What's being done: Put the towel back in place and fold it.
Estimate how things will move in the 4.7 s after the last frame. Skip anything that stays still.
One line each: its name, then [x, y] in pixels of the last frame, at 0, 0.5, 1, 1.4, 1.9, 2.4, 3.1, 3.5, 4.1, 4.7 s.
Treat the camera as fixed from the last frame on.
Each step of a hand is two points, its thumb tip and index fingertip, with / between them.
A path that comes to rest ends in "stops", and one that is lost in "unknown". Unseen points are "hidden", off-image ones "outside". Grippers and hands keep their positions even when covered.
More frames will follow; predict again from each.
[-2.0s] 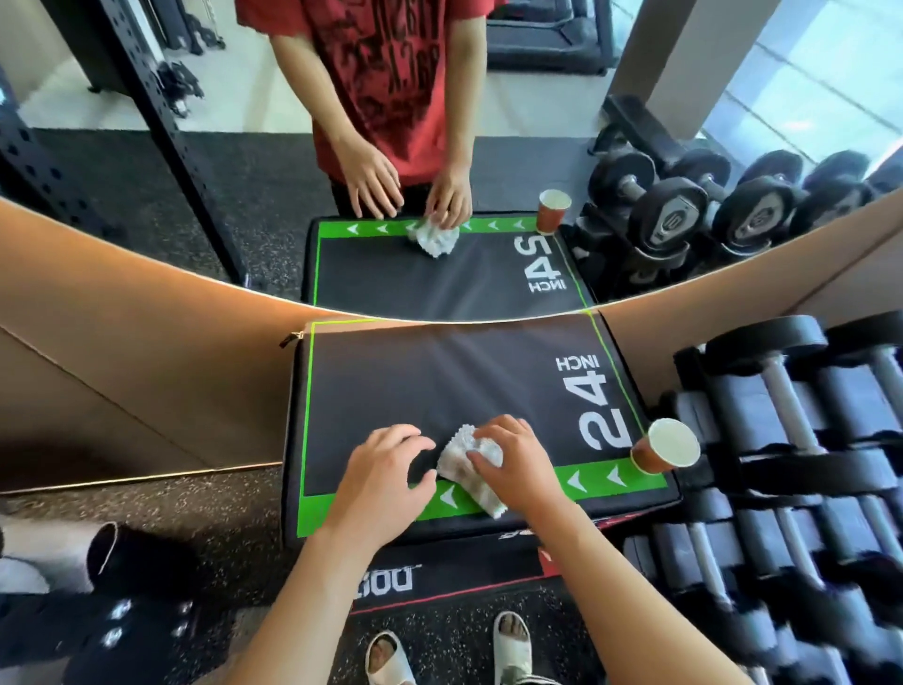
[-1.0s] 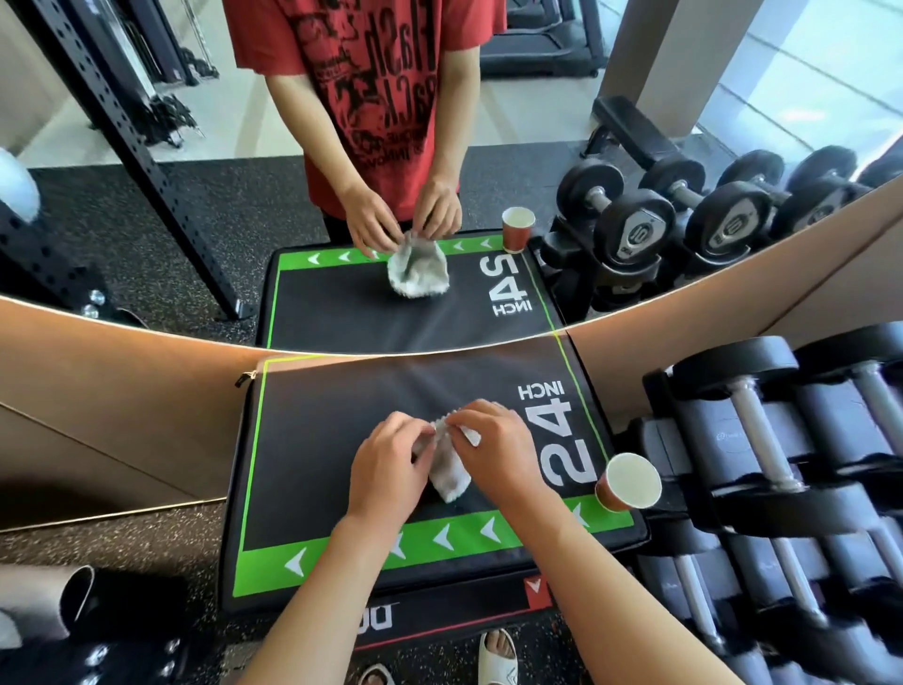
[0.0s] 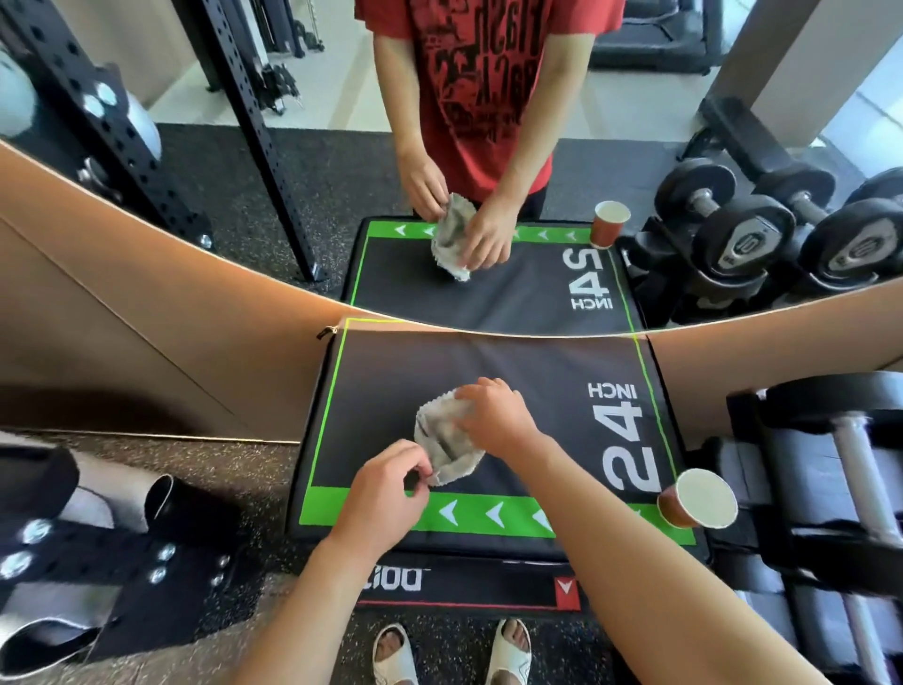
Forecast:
light gray towel: [447, 436] [465, 447] [464, 472] [471, 474] [475, 480] [479, 501] [498, 518] [499, 520] [498, 522] [499, 438]
left hand: [416, 484]/[424, 481] [401, 495]/[409, 487] [435, 480]/[431, 449] [442, 495]/[435, 443] [446, 512]/[446, 454] [448, 542]/[450, 487] [463, 563]/[463, 537] [454, 572]/[458, 539] [452, 562]/[455, 551] [430, 437]/[442, 433]
right hand: [464, 420]/[456, 397] [536, 473]/[541, 468] [499, 453]/[490, 426] [525, 470]/[523, 435] [520, 490]/[504, 460] [525, 528]/[515, 493] [552, 568]/[534, 529] [549, 573]/[542, 535] [552, 559]/[544, 545] [570, 438]/[560, 435]

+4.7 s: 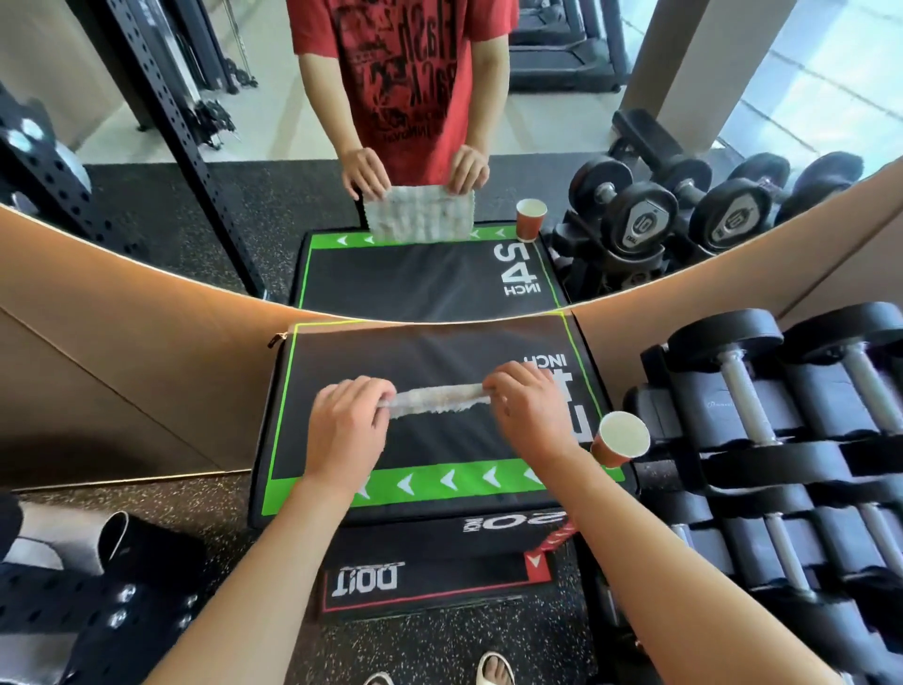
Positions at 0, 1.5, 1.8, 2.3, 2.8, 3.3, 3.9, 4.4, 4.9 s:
light gray towel: [437, 400] [437, 473] [437, 478] [444, 462] [450, 459] [462, 454] [467, 483] [472, 480] [470, 475]
left hand: [376, 407]/[386, 400] [393, 474]/[389, 442] [395, 480]/[385, 465] [394, 475]/[395, 465] [399, 489]/[387, 472] [430, 472]/[439, 445] [454, 512]/[457, 483] [464, 538]/[461, 507] [457, 531]/[459, 511]
right hand: [499, 393]/[491, 391] [496, 448]/[484, 425] [493, 446]/[484, 434] [495, 412]/[475, 394] [466, 475]/[460, 457] [475, 469]/[473, 442] [500, 501]/[476, 472] [494, 519]/[485, 491] [497, 508]/[490, 504]

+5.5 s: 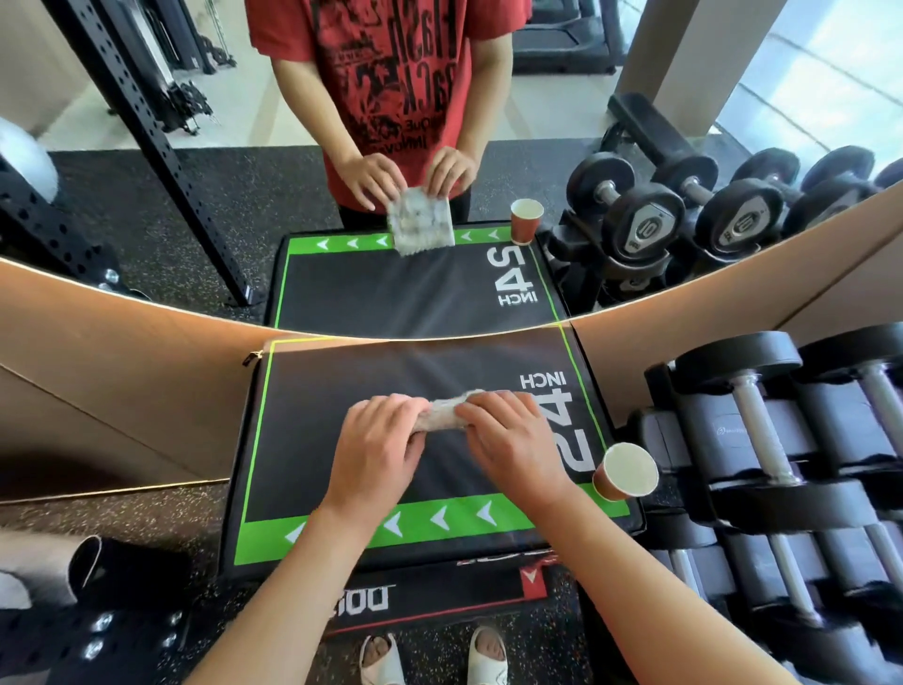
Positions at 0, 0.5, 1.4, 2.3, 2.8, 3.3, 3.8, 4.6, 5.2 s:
light gray towel: [443, 412] [439, 484] [445, 487] [454, 478] [460, 481] [465, 486] stops
left hand: [415, 428]/[421, 410] [422, 507]/[422, 506] [416, 465]/[412, 464] [431, 526]/[431, 497] [431, 526]/[438, 505] [434, 529]/[443, 515] [449, 508]/[452, 472] [450, 512]/[453, 470] [453, 503]/[457, 464]
right hand: [476, 417]/[463, 409] [469, 502]/[461, 494] [475, 457]/[463, 433] [476, 519]/[473, 515] [483, 533]/[481, 522] [498, 537]/[492, 524] [488, 505]/[478, 467] [490, 506]/[485, 500] [490, 497]/[480, 481]

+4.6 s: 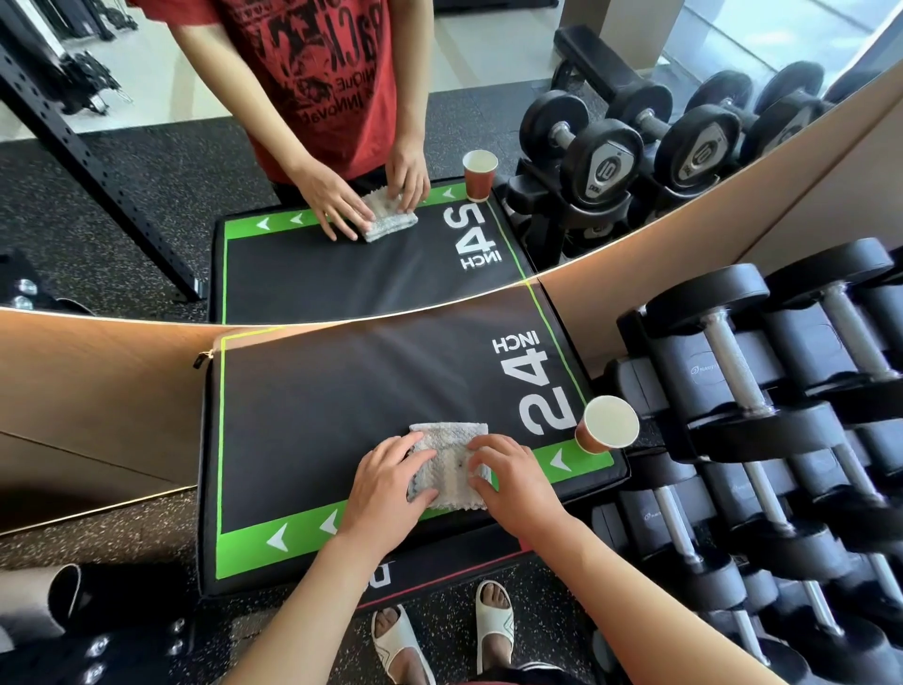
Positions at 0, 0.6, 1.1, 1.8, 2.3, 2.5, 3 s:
light gray towel: [449, 463] [451, 463] [451, 463] [426, 453] [357, 430] [320, 418] [264, 388]
left hand: [436, 490]/[434, 448] [438, 480]/[437, 440] [442, 494]/[438, 443] [415, 484]/[414, 444] [345, 456]/[345, 419] [306, 445]/[307, 407] [251, 416]/[252, 381]
right hand: [476, 478]/[470, 472] [475, 469]/[462, 454] [474, 490]/[463, 441] [455, 475]/[437, 433] [383, 453]/[370, 413] [342, 441]/[332, 400] [287, 408]/[278, 371]

